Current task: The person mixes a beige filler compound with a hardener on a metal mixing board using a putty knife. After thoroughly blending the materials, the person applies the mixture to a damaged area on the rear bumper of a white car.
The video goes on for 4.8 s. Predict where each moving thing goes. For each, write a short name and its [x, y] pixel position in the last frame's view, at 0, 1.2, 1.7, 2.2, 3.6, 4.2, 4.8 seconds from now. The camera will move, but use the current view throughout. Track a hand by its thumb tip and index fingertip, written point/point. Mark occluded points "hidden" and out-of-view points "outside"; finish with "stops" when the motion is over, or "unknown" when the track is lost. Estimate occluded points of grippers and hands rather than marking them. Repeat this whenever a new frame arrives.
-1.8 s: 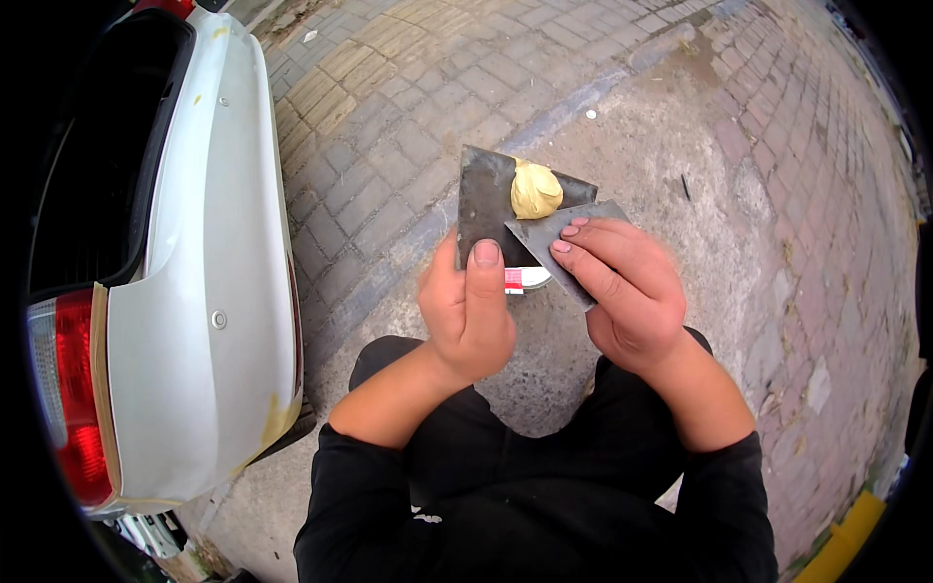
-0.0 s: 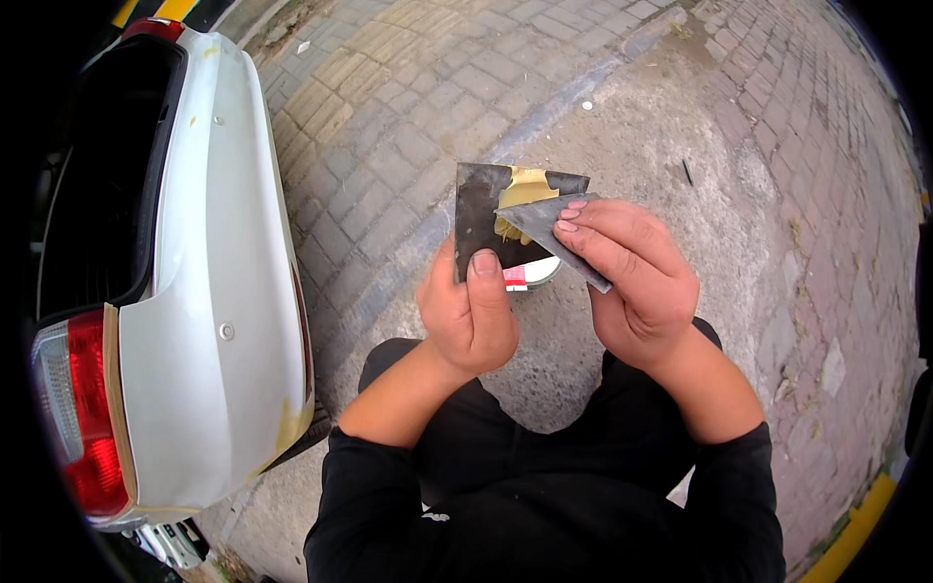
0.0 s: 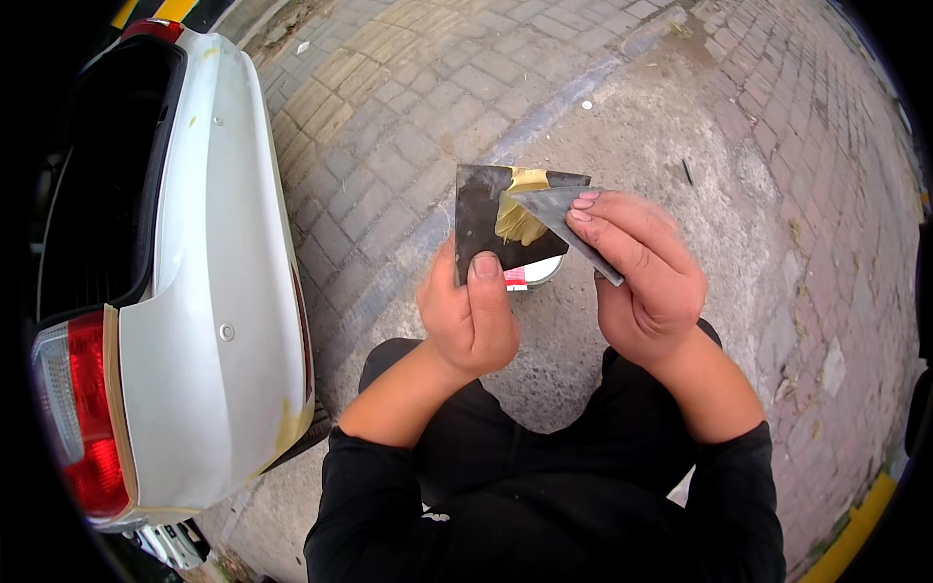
large metal mixing board: [503, 216] [480, 206] [528, 280] [489, 238] [579, 241] [589, 250] [570, 307]
small metal putty scraper: [566, 224] [575, 301] [584, 352] [645, 193] [624, 212] [692, 224] [646, 314]
left hand: [483, 259]/[497, 238] [417, 236]/[440, 200] [459, 244]/[524, 213] [378, 233]/[426, 181] [580, 284]/[577, 250] [530, 231]/[558, 204] [520, 277]/[559, 241]
right hand: [596, 253]/[575, 221] [586, 333]/[562, 329] [586, 375]/[580, 391] [649, 218]/[656, 179] [639, 196]/[625, 177] [643, 257]/[652, 186] [558, 322]/[552, 260]

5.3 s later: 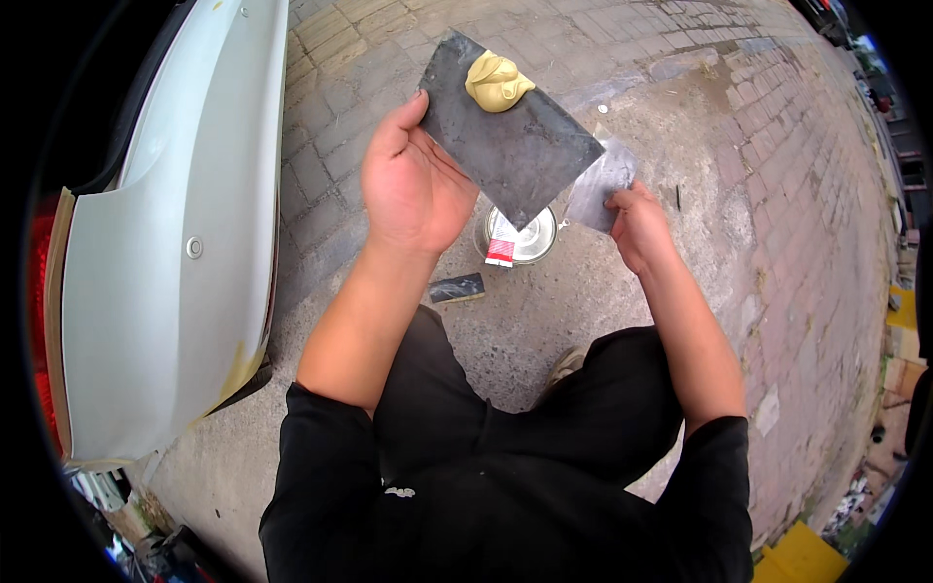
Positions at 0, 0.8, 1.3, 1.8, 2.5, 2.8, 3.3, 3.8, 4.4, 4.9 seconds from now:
large metal mixing board: [504, 131] [497, 114] [443, 115] hidden hidden hidden hidden hidden hidden hidden
small metal putty scraper: [602, 185] [538, 228] [552, 214] [578, 190] [578, 190] [578, 190] hidden hidden hidden hidden
left hand: [416, 98]/[469, 70] [425, 96]/[466, 75] [345, 122]/[392, 88] unknown
right hand: [608, 203]/[601, 179] [541, 182]/[550, 154] [469, 247]/[465, 224] [651, 388]/[645, 382] [751, 370]/[742, 375] [682, 344]/[669, 354] [684, 52]/[683, 62] outside [179, 50]/[172, 48] [187, 55]/[182, 61]

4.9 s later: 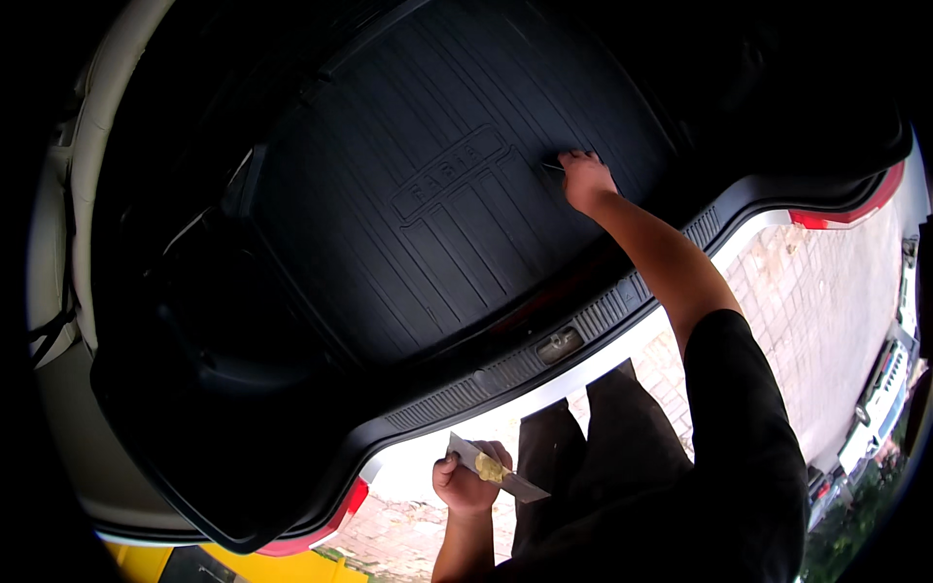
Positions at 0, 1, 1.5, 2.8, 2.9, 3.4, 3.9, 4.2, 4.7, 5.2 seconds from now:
large metal mixing board: [494, 469] [538, 499] [592, 479] [704, 412] [694, 414] [606, 419] [592, 415] [590, 416] [597, 415] [607, 414]
small teal plastic spreader: [558, 163] [645, 432] [672, 452] [716, 439] [698, 448] [678, 326] [638, 344] [673, 316] [669, 315] [655, 326]
left hand: [445, 461]/[474, 460] [499, 483]/[526, 484] [552, 473]/[575, 449] [689, 433]/[690, 411] [676, 435]/[677, 411] [583, 440]/[585, 420] [567, 433]/[570, 414] [565, 433]/[568, 412] [573, 430]/[578, 410] [584, 425]/[590, 405]
right hand: [559, 177]/[555, 154] [641, 432]/[643, 428] [668, 453]/[670, 453] [716, 438]/[721, 432] [702, 439]/[704, 434] [674, 327]/[678, 316] [638, 354]/[642, 340] [665, 329]/[671, 315] [663, 330]/[669, 317] [653, 339]/[657, 323]

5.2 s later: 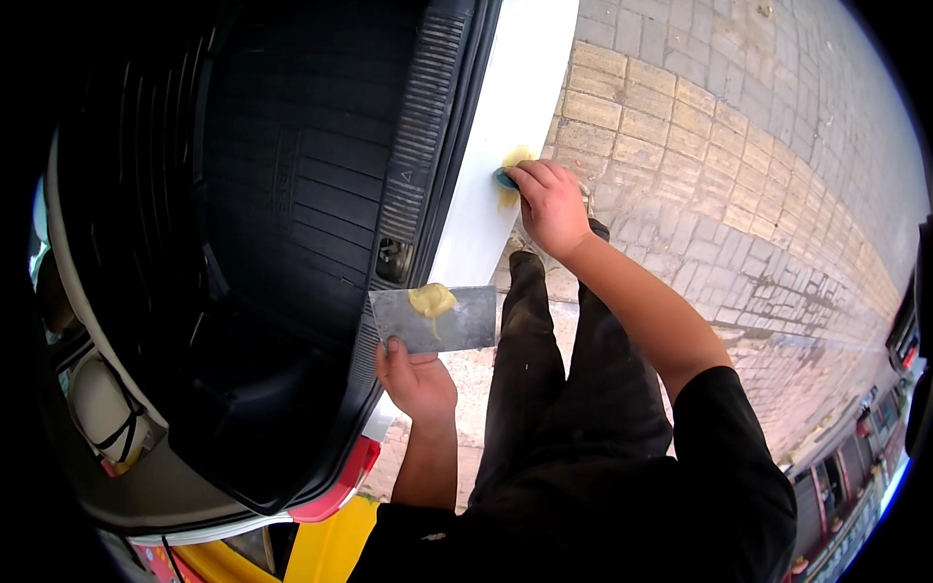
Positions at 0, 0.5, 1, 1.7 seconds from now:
small teal plastic spreader: [506, 179] [501, 192] [507, 205] [537, 162]
right hand: [529, 194]/[511, 174] [526, 201]/[510, 185] [526, 217]/[512, 200] [542, 183]/[536, 166]

